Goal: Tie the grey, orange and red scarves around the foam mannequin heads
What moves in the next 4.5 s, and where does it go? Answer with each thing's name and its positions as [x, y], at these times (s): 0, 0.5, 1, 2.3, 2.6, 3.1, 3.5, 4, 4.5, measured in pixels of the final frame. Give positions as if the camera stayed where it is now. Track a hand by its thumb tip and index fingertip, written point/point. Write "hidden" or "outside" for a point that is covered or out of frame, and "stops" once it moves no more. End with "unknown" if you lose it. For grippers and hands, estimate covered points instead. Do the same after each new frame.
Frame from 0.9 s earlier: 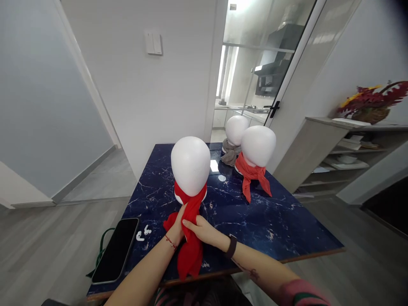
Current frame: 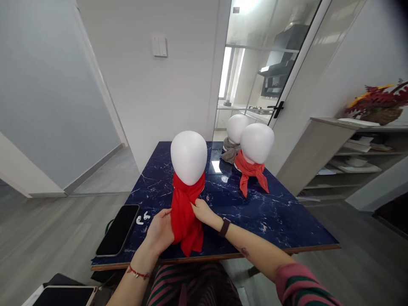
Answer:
red scarf: [186, 208] [190, 205] [189, 199] [194, 192] [194, 191] [193, 194] [189, 191] [189, 186] [191, 195]
left hand: [176, 209]/[187, 204] [195, 225]/[198, 220] [169, 206]/[167, 206] [190, 204]/[195, 195] [190, 203]/[192, 203] [192, 198]/[185, 197] [176, 193]/[172, 190] [153, 195]/[155, 188] [192, 205]/[196, 200]
right hand: [185, 203]/[185, 207] [192, 195]/[186, 205] [192, 204]/[191, 193] [194, 196]/[193, 190] [194, 195]/[192, 190] [197, 187]/[196, 199] [198, 193]/[201, 186] [209, 180]/[215, 175] [193, 202]/[196, 204]

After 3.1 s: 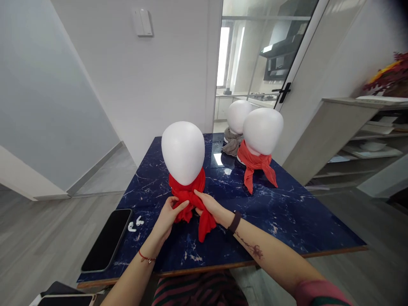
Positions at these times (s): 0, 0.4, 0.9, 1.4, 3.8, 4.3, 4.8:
red scarf: [189, 196] [185, 192] [185, 186] [187, 196] [281, 215] [300, 207] [294, 206]
white foam mannequin head: [183, 153] [183, 153] [183, 153] [183, 153] [295, 151] [308, 160] [300, 160]
left hand: [188, 201]/[180, 199] [170, 196]/[165, 192] [144, 199]/[147, 190] [189, 208]/[193, 202] [273, 251]/[266, 229] [238, 273]/[235, 247] [192, 235]/[191, 221]
right hand: [194, 188]/[194, 201] [195, 194]/[199, 186] [207, 178]/[214, 171] [189, 206]/[194, 207] [299, 204]/[290, 195] [306, 197]/[299, 197] [306, 190]/[303, 194]

